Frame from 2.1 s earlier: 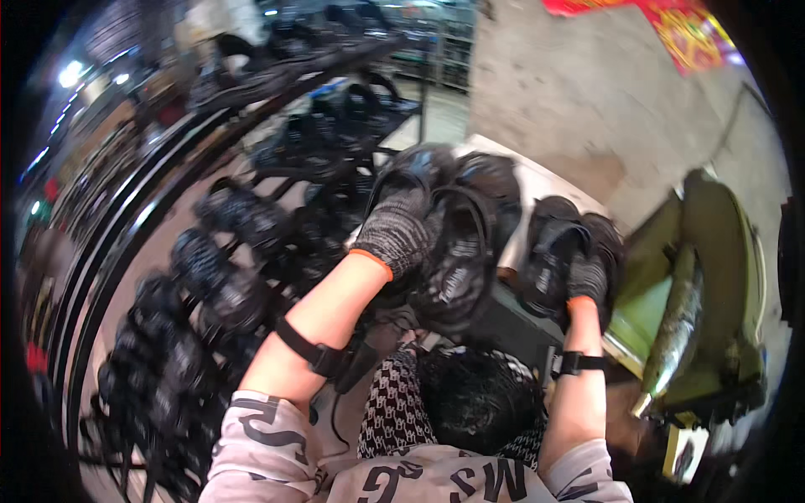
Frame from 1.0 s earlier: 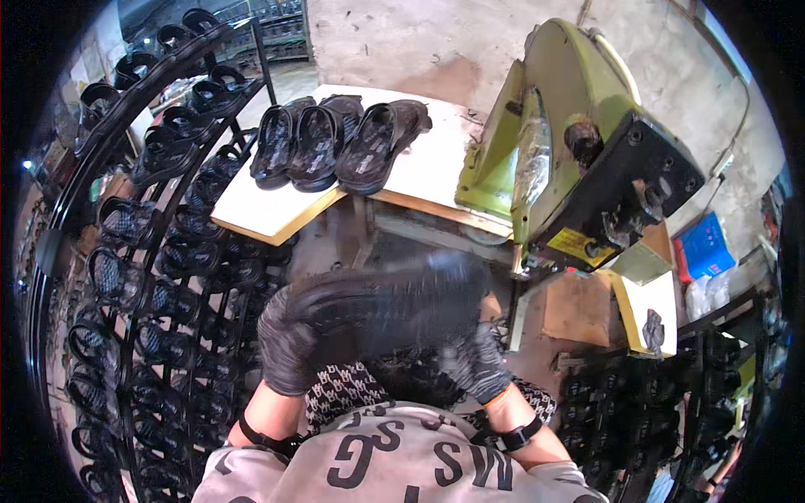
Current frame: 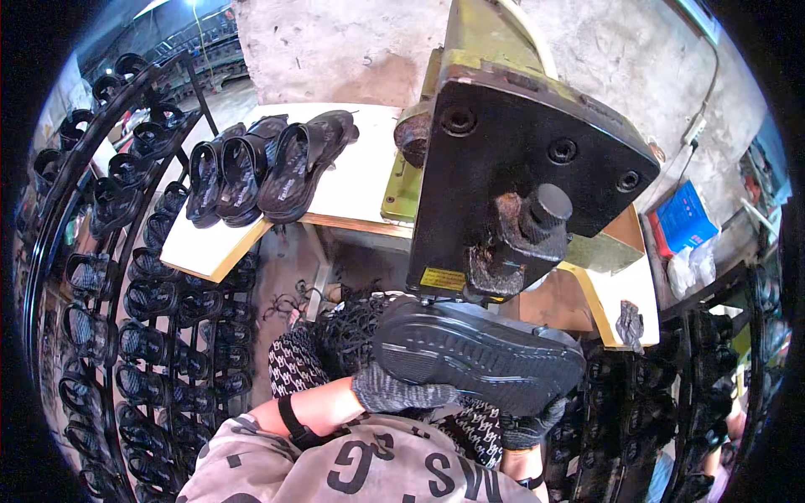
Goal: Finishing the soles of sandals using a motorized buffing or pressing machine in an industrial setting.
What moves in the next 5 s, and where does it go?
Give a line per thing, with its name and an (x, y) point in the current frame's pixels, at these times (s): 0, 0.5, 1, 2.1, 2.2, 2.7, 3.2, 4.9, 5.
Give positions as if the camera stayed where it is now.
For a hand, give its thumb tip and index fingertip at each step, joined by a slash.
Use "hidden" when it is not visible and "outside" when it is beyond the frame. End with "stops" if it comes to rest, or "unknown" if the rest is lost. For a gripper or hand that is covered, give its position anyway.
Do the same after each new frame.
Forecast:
black sandal: (478, 356) (424, 338) (418, 343) (423, 349) (435, 350) (478, 349) (396, 335) (486, 355) (484, 356)
left hand: (452, 396)/(466, 362) (383, 375)/(394, 322) (331, 321)/(333, 306) (399, 350)/(422, 311) (408, 361)/(435, 316) (425, 377)/(437, 321) (261, 290)/(303, 264) (411, 349)/(419, 309) (396, 344)/(406, 313)
right hand: (568, 398)/(549, 355) (525, 374)/(506, 331) (476, 370)/(476, 311) (460, 401)/(474, 369) (478, 396)/(494, 371) (614, 370)/(591, 318) (433, 379)/(435, 321) (529, 385)/(552, 349) (526, 386)/(549, 350)

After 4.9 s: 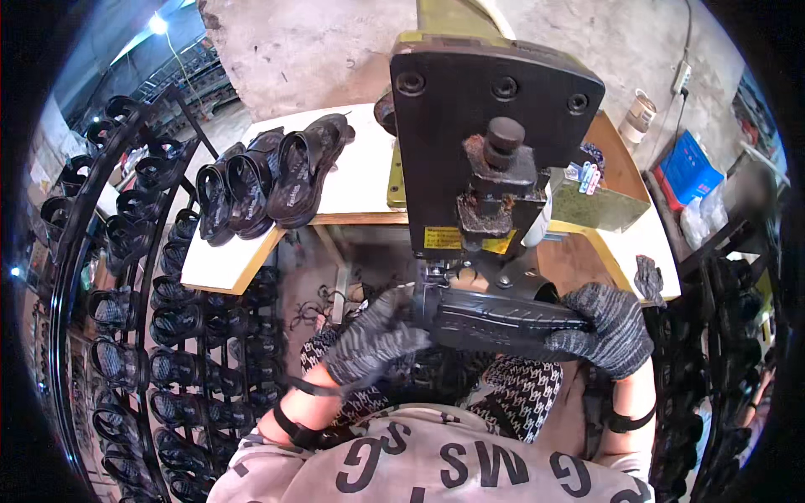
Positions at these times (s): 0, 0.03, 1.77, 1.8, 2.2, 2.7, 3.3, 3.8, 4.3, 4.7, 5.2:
black sandal: (501, 321) (500, 323) (328, 262) (328, 259) (339, 360) (412, 329) (441, 316) (418, 317) (389, 326) (311, 309) (341, 200)
left hand: (426, 327)/(429, 288) (412, 325)/(417, 295) (333, 373)/(344, 355) (330, 370)/(338, 350) (303, 304)/(329, 304) (415, 340)/(391, 305) (438, 328)/(405, 281) (416, 334)/(386, 292) (386, 323)/(355, 295) (302, 315)/(308, 299) (293, 224)/(284, 195)
right hand: (548, 344)/(565, 305) (546, 346)/(563, 308) (358, 353)/(350, 319) (359, 348)/(350, 313) (390, 369)/(376, 334) (452, 349)/(457, 312) (481, 327)/(478, 303) (457, 327)/(458, 309) (434, 316)/(430, 302) (371, 379)/(350, 375) (356, 229)/(352, 226)

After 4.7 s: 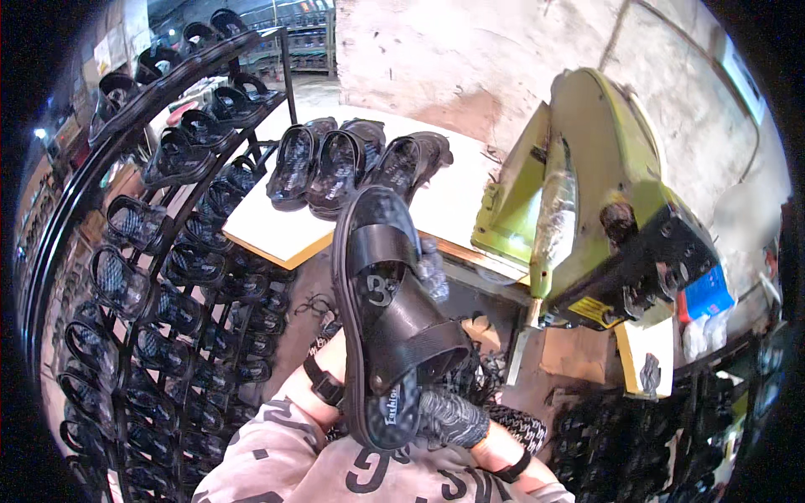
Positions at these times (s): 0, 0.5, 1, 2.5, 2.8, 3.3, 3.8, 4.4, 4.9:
black sandal: (387, 314) (447, 223) (455, 186) stops
black sandal: (406, 167) (391, 178) (349, 309) (496, 358) (471, 362) (478, 368) (515, 376) (513, 374) (523, 365)
left hand: (365, 314)/(372, 300) (377, 221)/(380, 191) (225, 300)/(269, 268) (448, 378)/(457, 345) (406, 306)/(405, 286) (498, 362)/(497, 351) (507, 377)/(518, 342) (508, 379)/(510, 331) (441, 377)/(458, 343)
right hand: (423, 398)/(395, 387) (453, 256)/(443, 250) (446, 316)/(412, 307) (580, 388)/(566, 352) (552, 387)/(542, 344) (507, 384)/(515, 327) (518, 369)/(506, 348) (568, 399)/(554, 386) (581, 387)/(569, 348)

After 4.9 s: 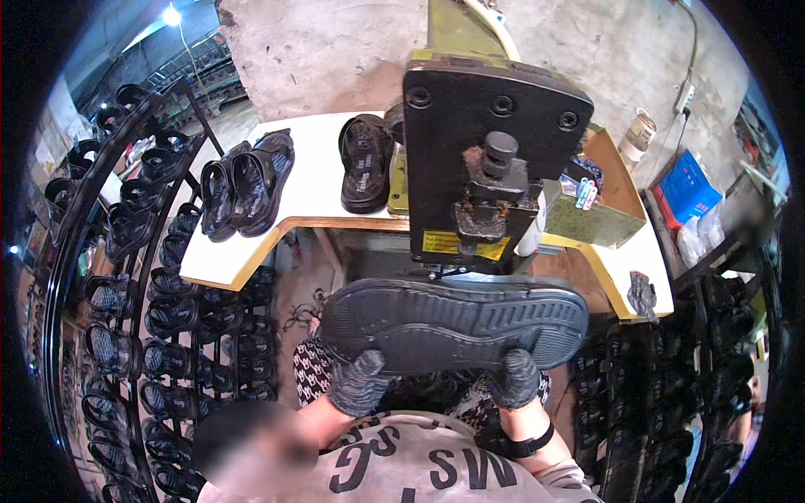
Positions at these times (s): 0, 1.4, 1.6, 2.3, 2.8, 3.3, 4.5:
black sandal: (453, 324) (454, 330) (413, 343) (315, 190) (317, 172) stops
black sandal: (262, 184) (262, 184) (262, 184) (259, 199) (303, 353) (528, 342) (435, 328)
left hand: (372, 355)/(398, 316) (410, 334)/(405, 294) (379, 338)/(374, 297) (283, 253)/(261, 219) (237, 356)/(247, 322) (496, 383)/(510, 325) (352, 318)/(379, 315)
right hand: (538, 335)/(521, 292) (526, 337)/(537, 298) (479, 355)/(487, 327) (338, 221)/(332, 221) (403, 342)/(382, 321) (621, 386)/(600, 344) (506, 343)/(498, 298)

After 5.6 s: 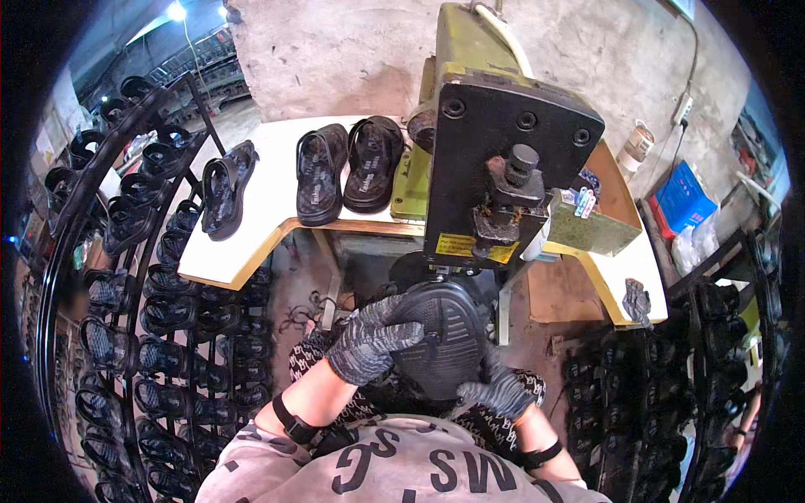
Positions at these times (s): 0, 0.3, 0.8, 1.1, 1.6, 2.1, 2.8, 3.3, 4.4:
black sandal: (438, 337) (453, 339) (490, 331) (464, 325) (407, 327) (434, 337) (476, 326) (288, 279) (270, 196)
black sandal: (226, 190) (226, 190) (226, 190) (226, 190) (226, 190) (226, 190) (226, 190) (226, 190) (353, 377)
left hand: (424, 335)/(440, 306) (428, 333)/(445, 300) (450, 357)/(457, 297) (395, 351)/(402, 299) (370, 265)/(371, 255) (431, 334)/(429, 307) (427, 343)/(425, 304) (294, 351)/(291, 337) (267, 349)/(282, 315)
right hand: (460, 388)/(473, 337) (492, 385)/(502, 353) (625, 326)/(596, 296) (560, 341)/(538, 299) (419, 357)/(426, 302) (431, 381)/(429, 333) (536, 335)/(547, 290) (330, 359)/(315, 331) (431, 364)/(417, 338)

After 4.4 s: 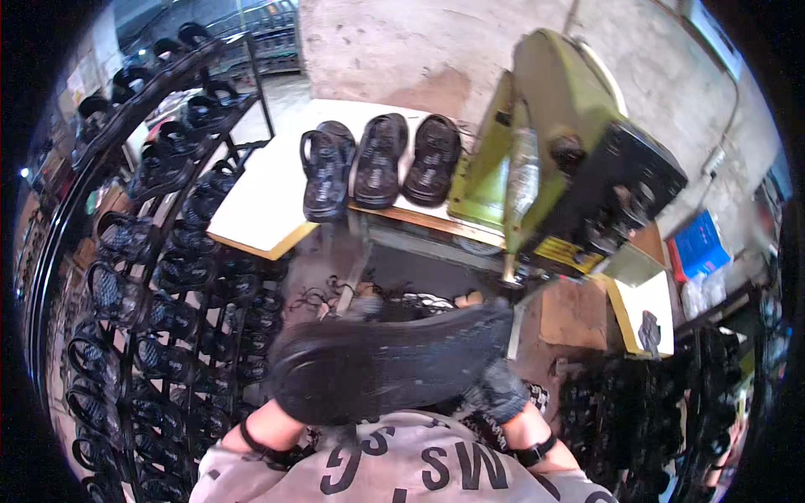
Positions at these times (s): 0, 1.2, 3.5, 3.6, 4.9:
black sandal: (390, 365) (483, 321) (518, 337) (515, 336) (483, 331)
left hand: (315, 324)/(330, 291) (440, 349)/(456, 307) (451, 345)/(455, 311) (443, 342)/(449, 311) (478, 332)/(472, 298)
right hand: (460, 361)/(450, 335) (572, 345)/(559, 306) (628, 371)/(607, 321) (623, 370)/(601, 319) (498, 377)/(518, 334)

